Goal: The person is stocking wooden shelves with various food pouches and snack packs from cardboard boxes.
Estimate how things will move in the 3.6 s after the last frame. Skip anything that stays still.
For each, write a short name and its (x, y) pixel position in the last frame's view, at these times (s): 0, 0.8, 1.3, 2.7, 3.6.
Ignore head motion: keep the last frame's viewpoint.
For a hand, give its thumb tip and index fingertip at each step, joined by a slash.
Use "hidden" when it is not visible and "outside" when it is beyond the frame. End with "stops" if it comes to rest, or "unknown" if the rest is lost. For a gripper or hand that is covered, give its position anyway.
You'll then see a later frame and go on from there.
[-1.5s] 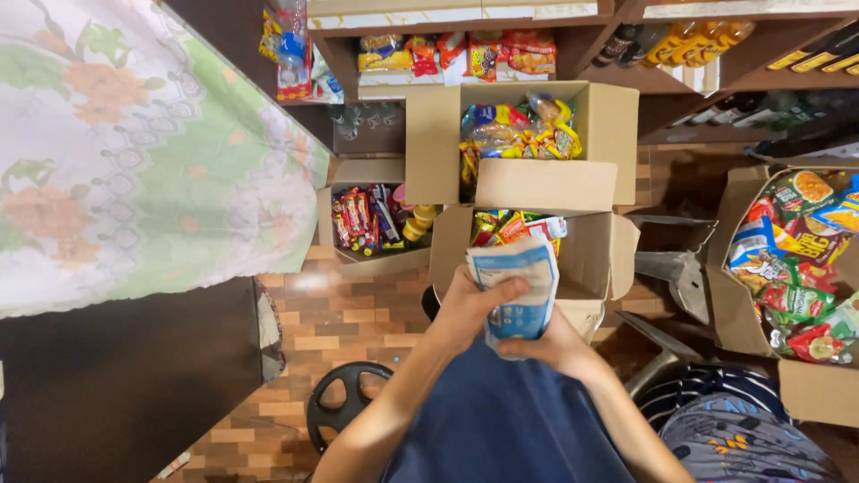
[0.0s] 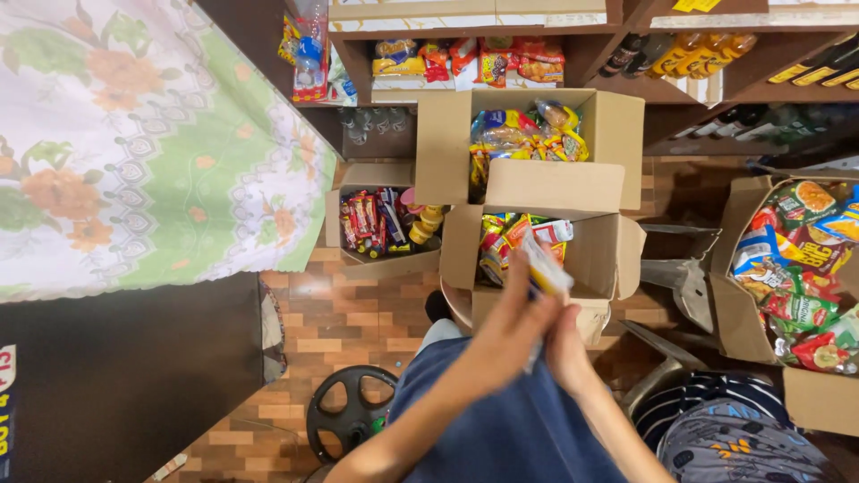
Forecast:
blue and yellow food pouches: (544, 284) (544, 309) (536, 316) (489, 386) (520, 465)
left hand: (537, 295)/(525, 261) (537, 277)/(539, 233) (549, 317)/(528, 242) (494, 379)/(503, 361) outside
right hand: (568, 306)/(550, 255) (585, 291)/(567, 246) (558, 322)/(556, 260) (522, 363)/(496, 337) (490, 447)/(478, 393)

